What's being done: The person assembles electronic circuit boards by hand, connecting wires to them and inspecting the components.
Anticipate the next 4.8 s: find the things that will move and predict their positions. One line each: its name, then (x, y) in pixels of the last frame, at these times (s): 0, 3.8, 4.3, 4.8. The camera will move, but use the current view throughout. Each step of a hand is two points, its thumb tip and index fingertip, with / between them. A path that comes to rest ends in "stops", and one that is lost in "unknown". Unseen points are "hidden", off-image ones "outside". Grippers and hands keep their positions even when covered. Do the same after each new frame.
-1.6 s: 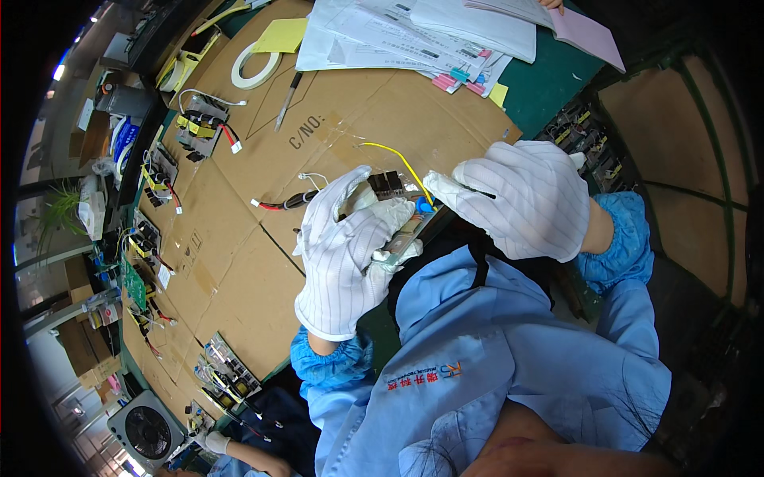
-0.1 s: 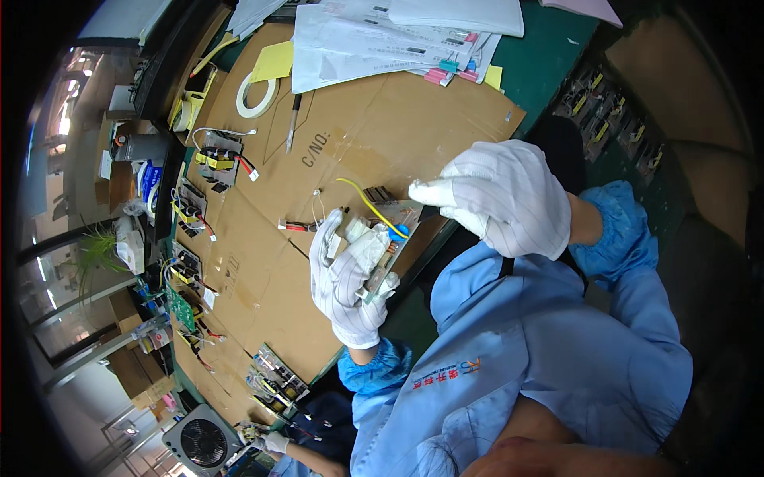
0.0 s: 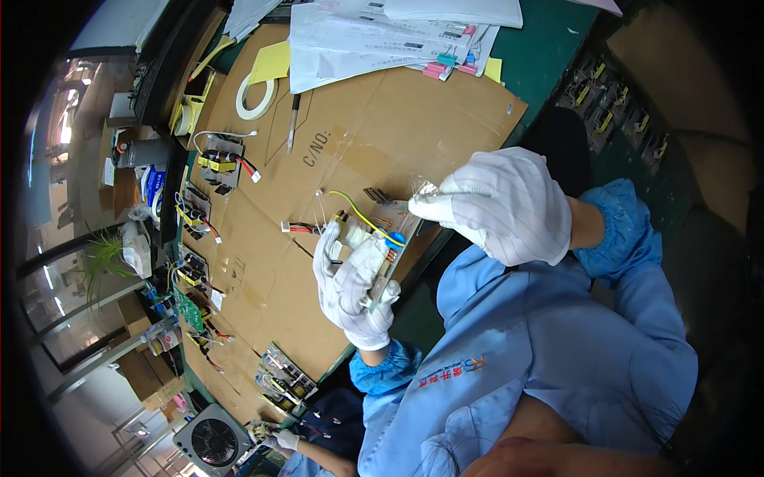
green circuit board with wires and metal heatsinks: (376, 238) hidden hidden (426, 238)
small metal blade: hidden (477, 239) (482, 229) (493, 221)
right hand: (456, 222)/(422, 206) (486, 259)/(498, 241) (495, 251)/(501, 233) (509, 226)/(502, 206)

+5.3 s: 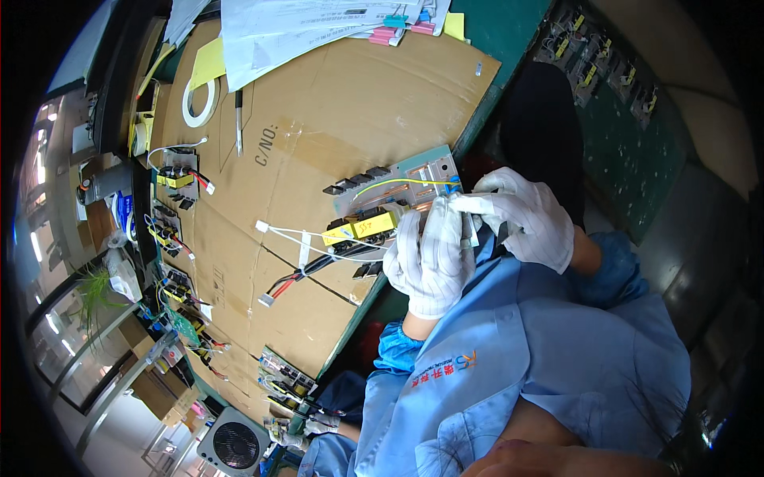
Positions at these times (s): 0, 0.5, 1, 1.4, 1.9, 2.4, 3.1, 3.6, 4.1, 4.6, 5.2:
green circuit board with wires and metal heatsinks: (396, 209) (398, 207) (400, 208) (402, 209) (404, 210) (402, 209) (373, 196) (389, 160) (391, 163) (391, 168) (390, 171)
left hand: (461, 222)/(451, 207) (474, 228)/(479, 206) (359, 281)/(345, 267) (356, 278)/(345, 264) (353, 276)/(343, 262) (351, 269)/(340, 262) (298, 254)/(309, 225) (323, 202)/(331, 194) (326, 202)/(337, 189) (325, 201)/(339, 198) (329, 199)/(343, 202)
right hand: (503, 222)/(462, 199) (476, 203)/(446, 187) (481, 197)/(445, 182) (484, 200)/(448, 181) (488, 201)/(451, 183) (485, 199)/(451, 184) (441, 174)/(440, 160) (447, 119)/(444, 120) (448, 119)/(450, 116) (410, 115)/(384, 95) (406, 121)/(368, 114)

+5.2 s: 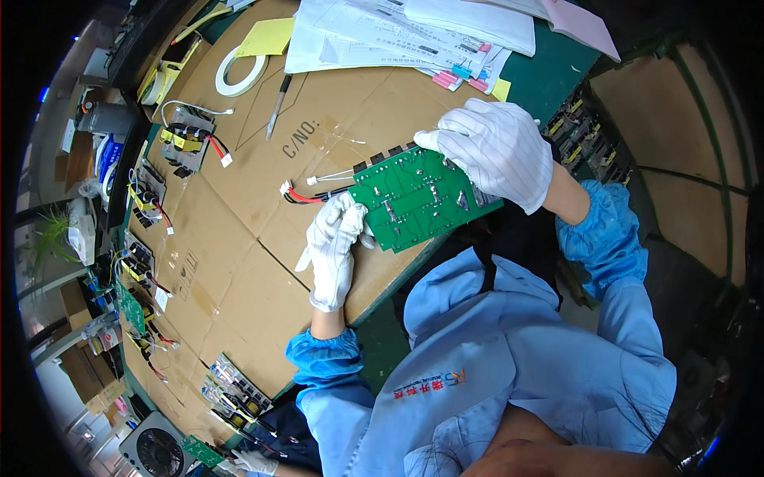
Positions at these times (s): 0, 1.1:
right hand: (454, 155)/(430, 138) (440, 173)/(423, 161)

